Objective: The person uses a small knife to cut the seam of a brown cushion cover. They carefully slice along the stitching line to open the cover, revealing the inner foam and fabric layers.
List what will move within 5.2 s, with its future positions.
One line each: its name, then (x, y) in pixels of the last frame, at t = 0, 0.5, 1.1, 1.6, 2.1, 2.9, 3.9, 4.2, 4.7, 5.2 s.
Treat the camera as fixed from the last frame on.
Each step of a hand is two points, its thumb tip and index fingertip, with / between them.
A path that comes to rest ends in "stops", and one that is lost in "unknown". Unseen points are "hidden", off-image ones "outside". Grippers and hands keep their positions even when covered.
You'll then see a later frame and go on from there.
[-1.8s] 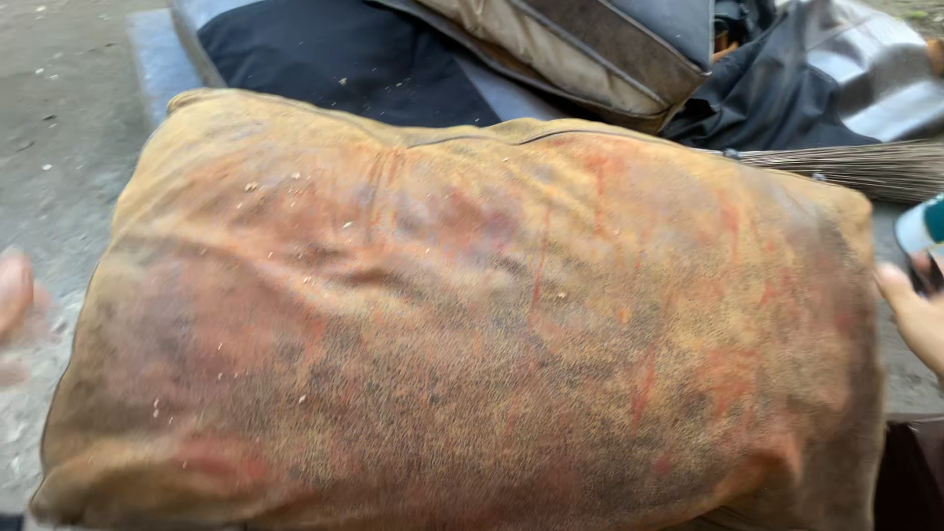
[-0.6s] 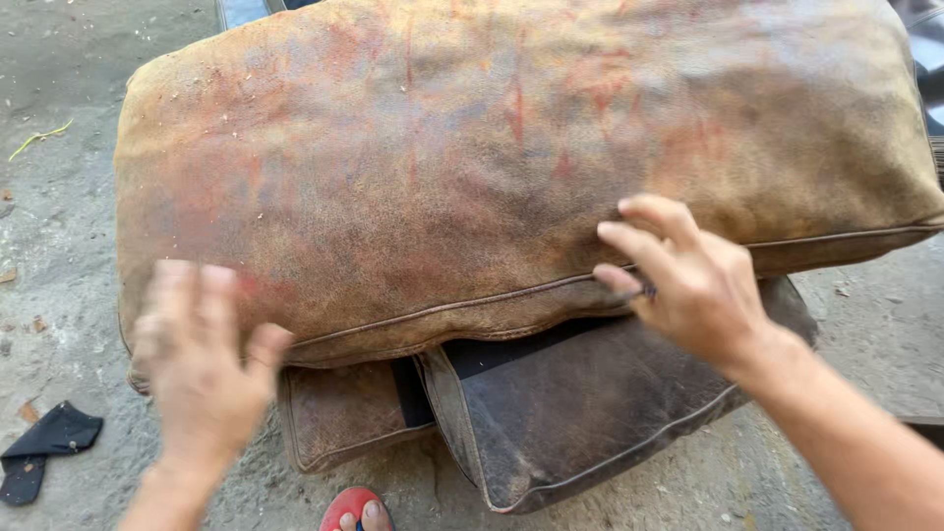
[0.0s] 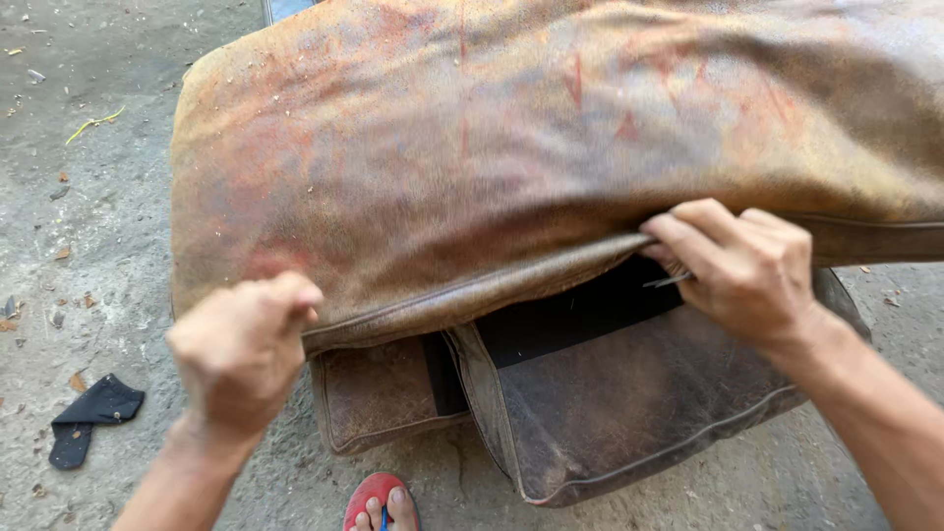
worn tan leather cushion: (568, 133) (556, 173) (559, 133) (556, 96) (560, 104) (575, 114) (572, 115) (564, 122) (553, 104) (541, 108)
small blue-handled thread snips: (676, 277) (857, 64) (741, 90) (668, 106) (674, 261) (708, 238) (680, 291) (647, 314) (583, 352) (591, 357)
left hand: (320, 299)/(318, 289) (539, 377)/(551, 273) (309, 347)/(249, 270) (391, 351)/(392, 311) (371, 356)/(381, 324) (593, 400)/(553, 332) (664, 245)/(636, 233) (661, 237)/(631, 226) (656, 242)/(632, 226) (618, 259)/(621, 235)
right hand: (647, 242)/(659, 217) (813, 102)/(833, 82) (650, 221)/(642, 184) (657, 116)/(678, 87) (644, 236)/(634, 235) (691, 213)/(684, 218) (639, 266)/(637, 292) (611, 301)/(597, 330) (553, 361)/(535, 355) (554, 367)/(551, 371)

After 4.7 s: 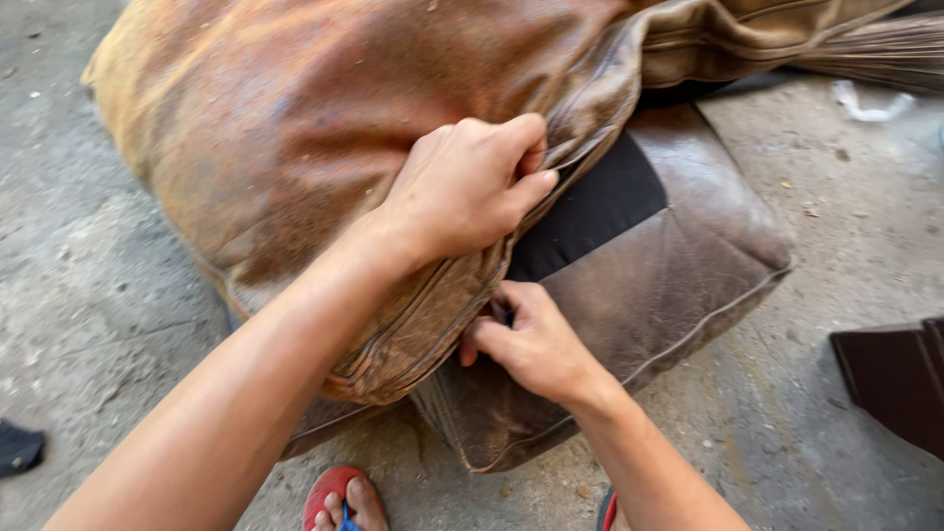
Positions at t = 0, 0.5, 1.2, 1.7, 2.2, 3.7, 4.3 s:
worn tan leather cushion: (457, 44) (463, 43) (409, 51) (381, 37) (307, 17) (255, 24) (267, 37)
small blue-handled thread snips: (501, 311) (509, 316) (774, 229) (768, 249) (646, 257) (602, 204) (590, 200)
left hand: (552, 175)/(525, 162) (514, 202)/(510, 174) (216, 219)/(209, 192) (218, 226)/(192, 155) (555, 280)/(604, 175) (529, 187)/(544, 158) (511, 172)/(519, 152)
right hand: (470, 326)/(452, 323) (467, 333)/(470, 338) (792, 179)/(810, 177) (811, 201)/(800, 198) (620, 229)/(642, 218) (560, 181)/(569, 175) (539, 179)/(573, 159)

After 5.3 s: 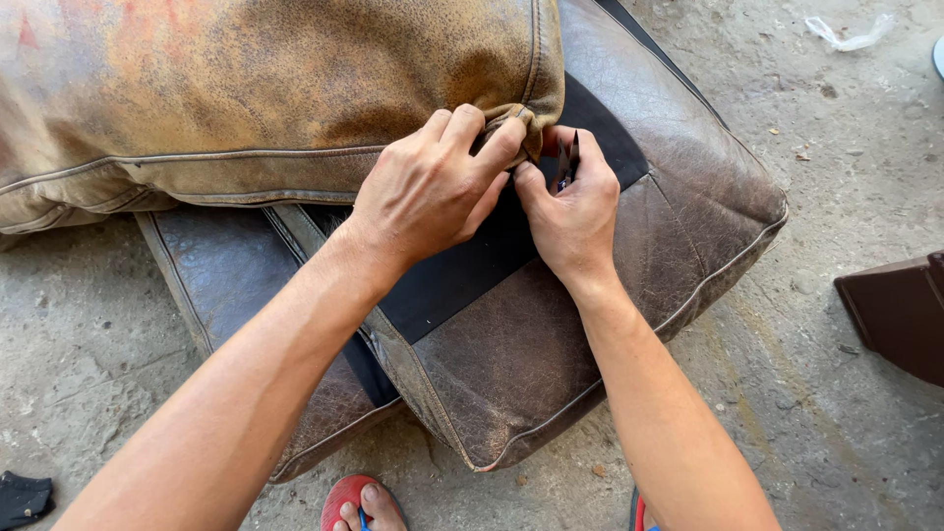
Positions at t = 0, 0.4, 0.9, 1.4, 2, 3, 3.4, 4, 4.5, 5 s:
worn tan leather cushion: (221, 74) (241, 82) (272, 87) (325, 101) (323, 109) (291, 92) (306, 49) (345, 6) (353, 12) (396, 12)
small blue-handled thread snips: (565, 170) (576, 174) (582, 177) (569, 143) (587, 191) (574, 188) (521, 161) (705, 163) (669, 171) (688, 137)
left hand: (504, 176)/(514, 121) (524, 147)/(519, 125) (531, 98)/(496, 107) (531, 105)/(496, 127) (529, 104)/(488, 135) (529, 117)/(490, 140) (512, 122)/(482, 140) (667, 143)/(626, 139) (613, 224)/(629, 166) (607, 197)/(606, 136)
right hand: (525, 164)/(539, 142) (526, 170)/(539, 144) (548, 165)/(545, 161) (579, 143)/(559, 147) (540, 169)/(558, 148) (533, 166)/(549, 154) (520, 167)/(541, 152) (669, 136)/(666, 131) (691, 126)/(682, 98) (672, 146)/(668, 121)

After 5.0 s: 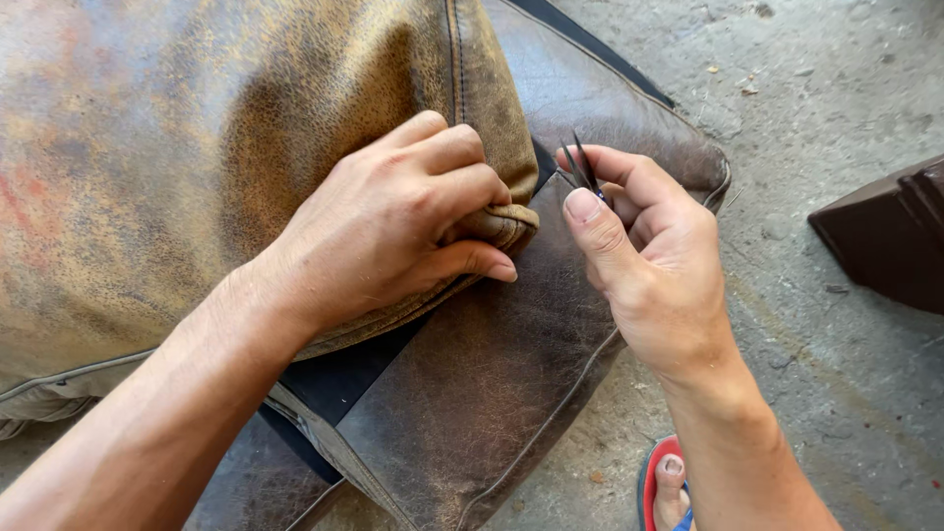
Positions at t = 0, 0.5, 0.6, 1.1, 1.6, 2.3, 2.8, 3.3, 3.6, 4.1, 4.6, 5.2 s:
worn tan leather cushion: (177, 162) (209, 144) (212, 140) (220, 147) (107, 156) outside (27, 154) (78, 164) (111, 171) (118, 165) (97, 160) (101, 147)
small blue-handled thread snips: (590, 181) (592, 237) (586, 246) (581, 255) (561, 256) (527, 226) (522, 223) (557, 232) (582, 239) (553, 215) (546, 211) (544, 224)
left hand: (509, 281)/(493, 209) (513, 263)/(475, 222) (515, 262)/(478, 222) (516, 261)/(482, 218) (506, 266)/(475, 234) (496, 272)/(470, 237) (498, 272)/(474, 226) (503, 267)/(487, 207) (500, 234)/(490, 202) (501, 226)/(469, 207) (499, 234)/(481, 179) (495, 243)/(475, 193)
right hand: (571, 202)/(567, 159) (562, 244)/(552, 208) (557, 250)/(546, 219) (559, 265)/(553, 233) (527, 258)/(540, 241) (515, 234)/(533, 242) (519, 232)/(525, 242) (553, 239)/(558, 242) (552, 255)/(554, 214) (518, 218)/(521, 198) (515, 222)/(508, 195) (521, 231)/(520, 210)

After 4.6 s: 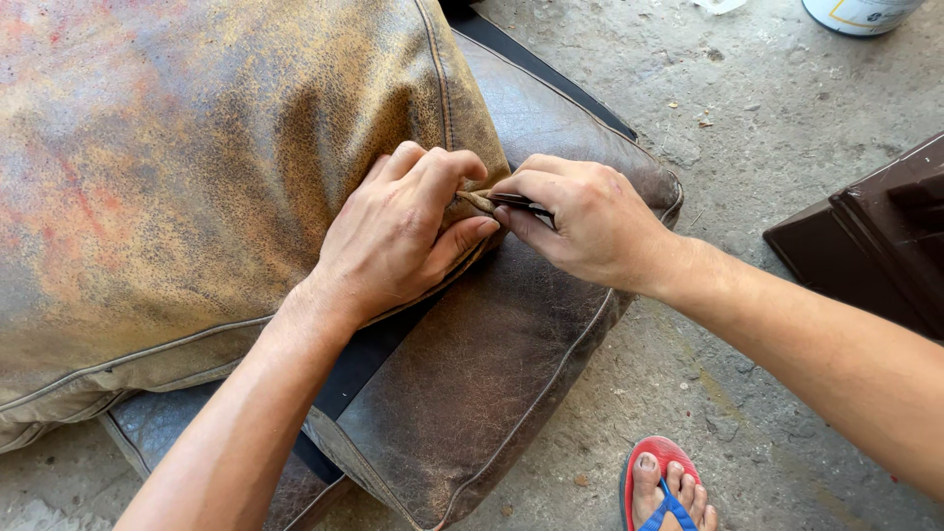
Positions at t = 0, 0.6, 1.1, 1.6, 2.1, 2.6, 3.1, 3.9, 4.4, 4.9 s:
worn tan leather cushion: (170, 162) (174, 152) (149, 149) (106, 134) (118, 135) (154, 148) (174, 157) (178, 149) (191, 155) (192, 158)
small blue-handled thread snips: (528, 207) (527, 219) (535, 196) (515, 198) (529, 192) (543, 194) (522, 201) (538, 185) (553, 186) (550, 194)
left hand: (490, 225)/(474, 180) (487, 233)/(470, 191) (484, 227)/(482, 176) (480, 227)/(483, 173) (478, 223)/(469, 158) (482, 222)/(480, 188) (481, 199)/(456, 201) (485, 200)/(462, 183) (478, 246)/(479, 205) (456, 228)/(463, 190)
right hand: (503, 217)/(496, 195) (508, 226)/(506, 208) (503, 233)/(509, 197) (504, 223)/(509, 203) (499, 213)/(512, 205) (508, 215)/(518, 203) (504, 226)/(504, 197) (500, 208)/(493, 198) (513, 209)/(504, 206) (510, 215)/(503, 193)

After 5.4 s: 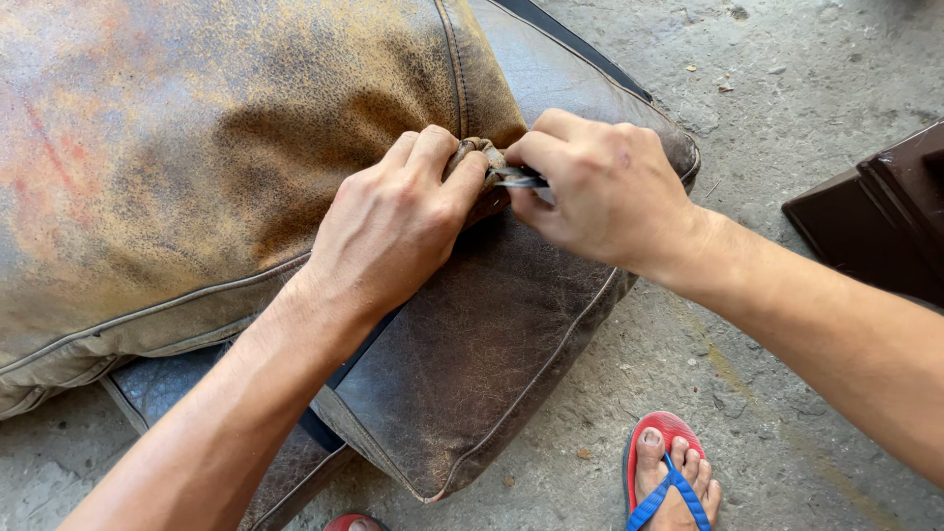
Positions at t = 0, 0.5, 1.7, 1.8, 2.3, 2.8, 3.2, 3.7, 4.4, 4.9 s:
worn tan leather cushion: (177, 133) (177, 130) (199, 128) (200, 129) (215, 132) (211, 132) (225, 134) (217, 137) (205, 141) (208, 135)
small blue-handled thread snips: (525, 180) (545, 180) (528, 197) (527, 198) (515, 190) (504, 193) (507, 194) (511, 190) (501, 196) (503, 199)
left hand: (469, 192)/(470, 163) (496, 219)/(497, 152) (502, 213)/(472, 191) (503, 212)/(471, 190) (499, 211)/(470, 193) (496, 215)/(472, 197) (497, 216)/(475, 186) (498, 217)/(475, 183) (494, 215)/(471, 194) (500, 225)/(482, 180)
right hand: (510, 185)/(519, 161) (519, 185)/(523, 162) (541, 192)/(530, 235) (543, 192)/(530, 237) (524, 185)/(524, 222) (514, 184)/(532, 224) (521, 188)/(536, 227) (527, 181)/(531, 221) (507, 183)/(519, 213) (512, 190)/(526, 226)

